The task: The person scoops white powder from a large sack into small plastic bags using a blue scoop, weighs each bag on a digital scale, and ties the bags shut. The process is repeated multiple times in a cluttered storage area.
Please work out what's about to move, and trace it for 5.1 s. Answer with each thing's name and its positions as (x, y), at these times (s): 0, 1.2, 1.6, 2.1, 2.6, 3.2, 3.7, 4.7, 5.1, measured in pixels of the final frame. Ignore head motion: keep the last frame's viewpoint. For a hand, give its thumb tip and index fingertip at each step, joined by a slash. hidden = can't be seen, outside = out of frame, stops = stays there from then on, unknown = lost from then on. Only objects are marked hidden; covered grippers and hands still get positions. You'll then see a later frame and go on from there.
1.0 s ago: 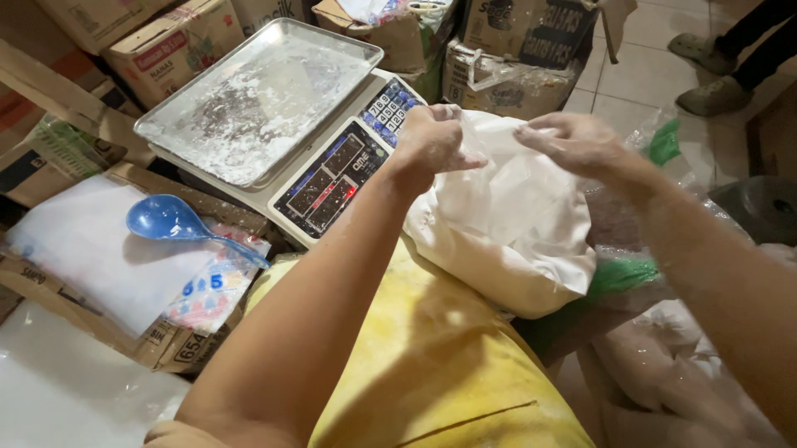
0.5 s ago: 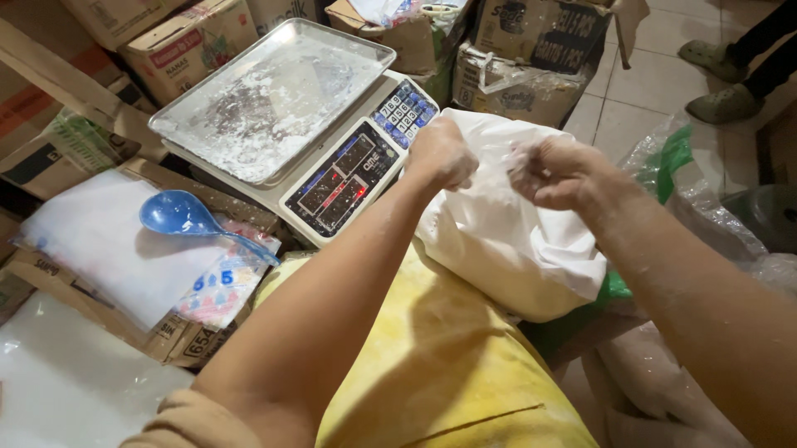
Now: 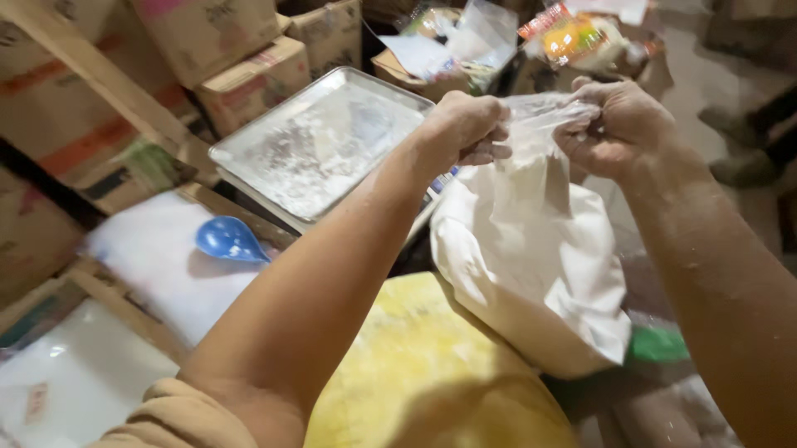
blue plastic scoop: (237, 243) (237, 243) (237, 243) (237, 243) (193, 251) (183, 47) (305, 7) (305, 63) (328, 69)
small clear plastic bag of white powder: (532, 162) (324, 119) stops
left hand: (504, 112)/(503, 125) (279, 37)/(288, 82) (252, 69)/(288, 106) (226, 140)/(239, 151) (185, 182)/(198, 192) (142, 139)/(158, 149) (292, 103)/(292, 109) (302, 117)/(286, 121) (297, 123)/(286, 120)
right hand: (572, 89)/(581, 87) (379, 80)/(382, 92) (381, 132)/(383, 134) (257, 252)/(256, 237) (270, 272)/(279, 256) (310, 74)/(301, 63) (383, 10)/outside (357, 59)/(361, 53) (389, 58)/(398, 65)

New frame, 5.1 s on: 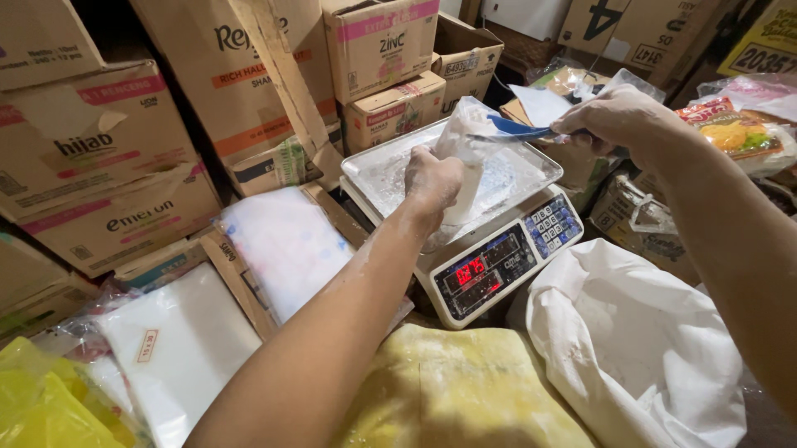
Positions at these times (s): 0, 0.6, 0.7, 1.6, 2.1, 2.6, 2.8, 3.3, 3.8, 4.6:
blue plastic scoop: (511, 129) (535, 112) (532, 113) (505, 124) (491, 150) (530, 123) (533, 121) (533, 123) (533, 128) (635, 178)
left hand: (453, 166)/(437, 158) (445, 172)/(423, 159) (443, 174)/(421, 160) (448, 176)/(435, 157) (452, 179)/(433, 154) (444, 173)/(430, 157) (444, 174)/(430, 159) (444, 177)/(430, 162) (469, 134)/(464, 105) (570, 191)/(570, 168)
right hand: (559, 125)/(564, 132) (594, 119)/(600, 129) (590, 120)/(592, 122) (540, 126)/(548, 120) (538, 140)/(538, 134) (588, 119)/(589, 118) (590, 118)/(592, 118) (592, 123)/(594, 119) (582, 125)/(584, 116) (700, 194)/(703, 189)

